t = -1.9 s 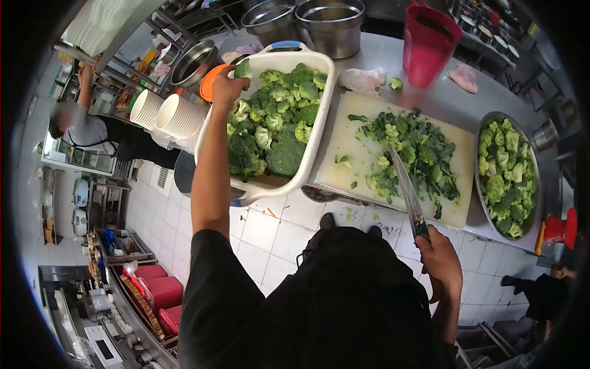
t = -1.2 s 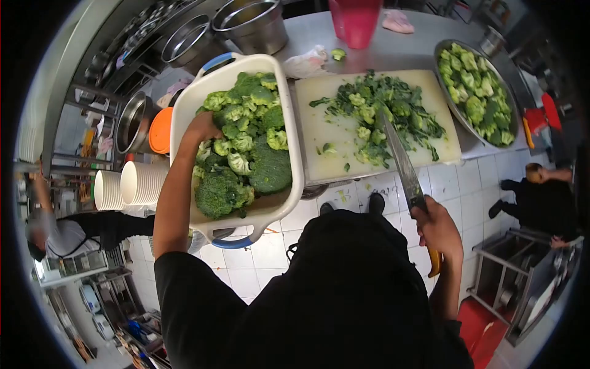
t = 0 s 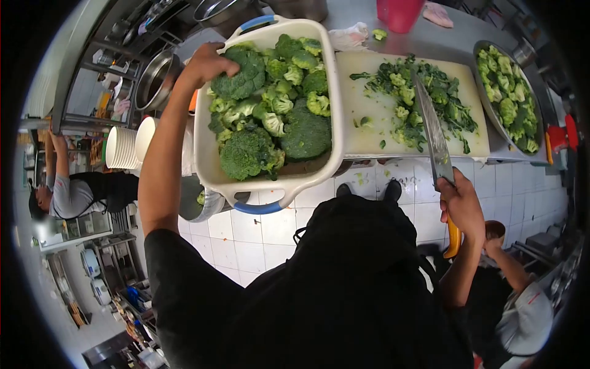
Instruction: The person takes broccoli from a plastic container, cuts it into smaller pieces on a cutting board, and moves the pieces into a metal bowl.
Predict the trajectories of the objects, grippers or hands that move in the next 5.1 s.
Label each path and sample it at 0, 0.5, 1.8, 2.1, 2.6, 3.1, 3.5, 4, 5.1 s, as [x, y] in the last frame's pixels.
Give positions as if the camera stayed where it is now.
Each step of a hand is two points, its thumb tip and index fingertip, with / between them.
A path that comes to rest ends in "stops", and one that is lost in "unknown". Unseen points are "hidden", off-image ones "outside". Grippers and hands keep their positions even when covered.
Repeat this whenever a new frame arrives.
large knife with yellow handle: [440, 159] [410, 168] [443, 139] [442, 137] [445, 124] [408, 100] [422, 102] [403, 96] [402, 98]
large broccoli head: [239, 73] [221, 45] [386, 74] [380, 84] [396, 91] [395, 88] [394, 96] [387, 91] [395, 93]
left hand: [231, 70]/[224, 52] [177, 56]/[196, 24] [389, 94]/[362, 69] [390, 109]/[367, 94] [383, 110]/[386, 97] [388, 99]/[388, 83] [385, 99]/[370, 82] [384, 92]/[366, 77] [375, 99]/[382, 79]
right hand: [441, 180]/[439, 185] [421, 193]/[423, 194] [449, 151]/[449, 154] [447, 149]/[447, 153] [453, 141]/[453, 141] [420, 125]/[419, 121] [429, 124]/[427, 122] [409, 113]/[409, 107] [421, 117]/[424, 112]

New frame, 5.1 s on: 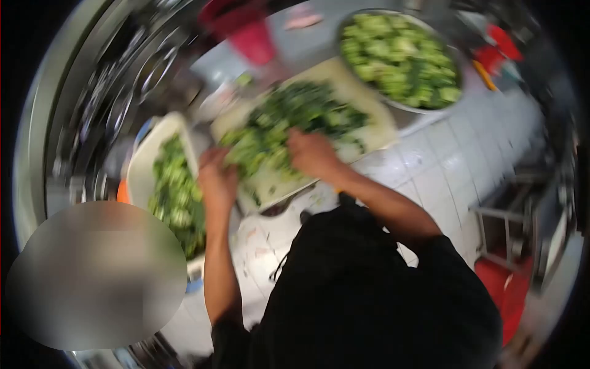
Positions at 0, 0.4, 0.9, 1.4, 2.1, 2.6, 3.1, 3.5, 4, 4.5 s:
large knife with yellow handle: [255, 150] [256, 150] [248, 145] [243, 142] [251, 147] [272, 120] [256, 143] [265, 131] [249, 143] [245, 146]
large broccoli head: [245, 150] [236, 158] [236, 156] [237, 158] [236, 156] [242, 155] [240, 156] [238, 151] [237, 158] [236, 160]
left hand: [229, 168]/[227, 148] [231, 174]/[230, 155] [231, 182]/[238, 164] [229, 180]/[238, 163] [237, 175]/[235, 158] [237, 169]/[226, 156] [237, 168]/[227, 155] [238, 172]/[228, 158] [243, 183]/[235, 166] [238, 192]/[243, 175]
right hand: [290, 150]/[293, 142] [265, 162]/[269, 158] [260, 157]/[265, 154] [260, 153]/[262, 145] [263, 160]/[266, 153] [279, 137]/[284, 131] [270, 158]/[272, 151] [276, 146]/[278, 140] [263, 157]/[266, 152] [257, 160]/[261, 155]

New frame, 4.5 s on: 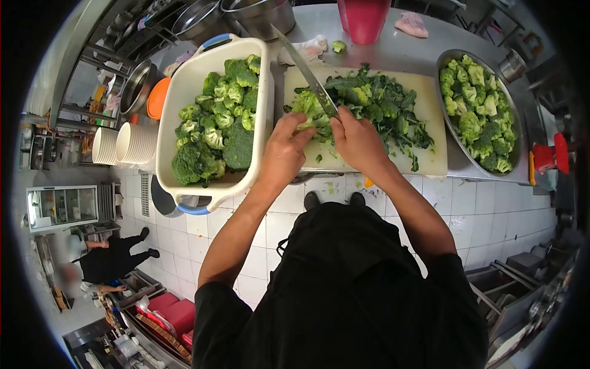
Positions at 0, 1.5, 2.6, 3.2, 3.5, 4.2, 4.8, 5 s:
large knife with yellow handle: [328, 105] [336, 105] [323, 115] [345, 109] [328, 127] [338, 125] [331, 137] [339, 126]
large broccoli head: [312, 113] [313, 111] [307, 120] [318, 125] [311, 132] [312, 127] [305, 130] [320, 132]
left hand: [296, 143]/[312, 130] [305, 133]/[308, 120] [296, 141]/[301, 125] [304, 154]/[301, 140] [304, 158]/[298, 147] [299, 153]/[305, 150] [309, 150]/[296, 136] [311, 149]/[309, 127]
right hand: [334, 124]/[339, 121] [338, 127]/[344, 124] [326, 133]/[331, 130] [347, 126]/[351, 123] [334, 145]/[337, 140] [343, 145]/[348, 144] [340, 155]/[345, 153] [346, 146]/[348, 141]

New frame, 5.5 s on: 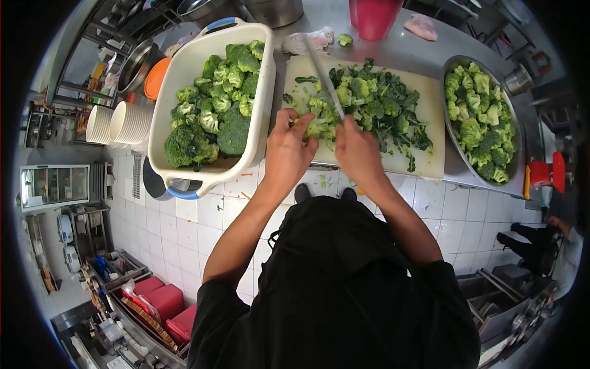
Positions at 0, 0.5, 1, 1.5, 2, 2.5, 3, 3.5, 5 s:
large knife with yellow handle: [337, 109] [349, 89] [343, 100] [334, 110] [330, 113] [328, 113] [332, 102] [327, 131] [317, 120]
large broccoli head: [319, 121] [314, 111] [311, 110] [311, 123] [310, 122] [301, 123] [306, 129] [297, 133] [298, 132]
left hand: [309, 140]/[309, 117] [307, 127]/[294, 111] [303, 129]/[294, 114] [291, 151]/[302, 144] [292, 151]/[303, 144] [294, 153]/[287, 139] [293, 157]/[288, 144] [287, 154]/[280, 142] [292, 152]/[285, 139]
right hand: [340, 129]/[345, 124] [351, 109]/[356, 110] [346, 119]/[351, 118] [339, 127]/[346, 126] [336, 131]/[340, 125] [331, 133]/[336, 127] [330, 133]/[336, 131] [330, 144]/[335, 147] [325, 138]/[329, 136]

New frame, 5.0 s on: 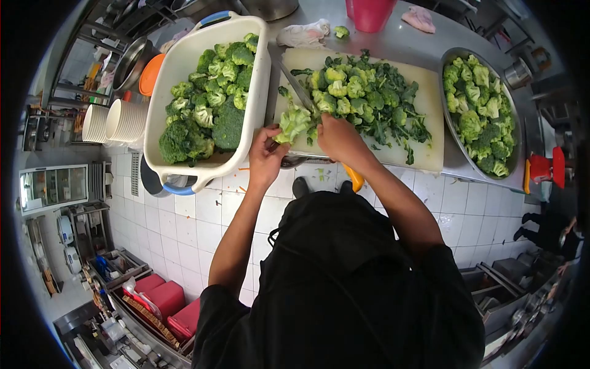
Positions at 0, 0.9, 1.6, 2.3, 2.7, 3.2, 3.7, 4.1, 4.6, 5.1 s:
large knife with yellow handle: [313, 113] [312, 100] [309, 87] [405, 116] [436, 126] [449, 140] [447, 133] [448, 140] [451, 149] [442, 154]
large broccoli head: [294, 125] [288, 153] [138, 189] hidden hidden hidden hidden hidden hidden hidden
left hand: [288, 145]/[281, 132] [283, 177]/[276, 164] [131, 200]/[132, 198] [305, 115]/[328, 98] [366, 114]/[386, 99] [386, 108]/[403, 98] [303, 30]/outside [181, 33]/[164, 26] [205, 51]/[194, 49] [393, 123]/[407, 121]
right hand: [322, 131]/[325, 128] [312, 110]/[318, 112] [307, 92]/[314, 99] [400, 127]/[398, 130] [432, 138]/[428, 139] [446, 153]/[441, 155] [444, 146]/[439, 147] [445, 153]/[440, 157] [446, 168]/[441, 168] [436, 168]/[432, 171]

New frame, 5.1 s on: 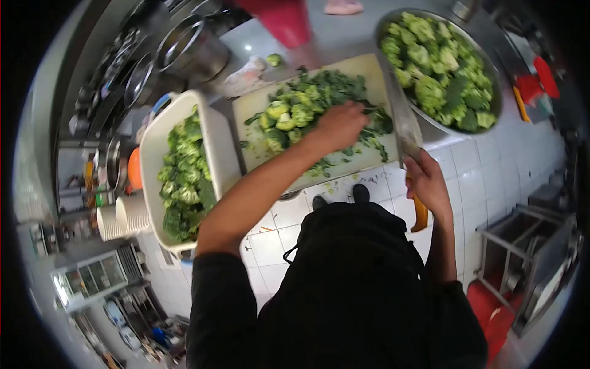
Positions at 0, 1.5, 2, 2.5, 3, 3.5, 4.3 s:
large knife with yellow handle: [408, 140] [363, 139] [357, 133] [390, 140] [402, 131] [405, 137] [405, 142]
light green broccoli floret: hidden hidden hidden [308, 107] [184, 119] hidden hidden
left hand: [351, 129]/[365, 120] [139, 157]/[135, 152] [142, 162]/[138, 149] [292, 126]/[314, 112] [186, 126]/[174, 113] [305, 145]/[321, 125] [295, 148]/[301, 123]
right hand: [407, 159]/[405, 163] [364, 157]/[363, 162] [360, 149]/[359, 151] [391, 155]/[391, 163] [404, 148]/[402, 151] [410, 154]/[407, 149] [409, 158]/[409, 164]

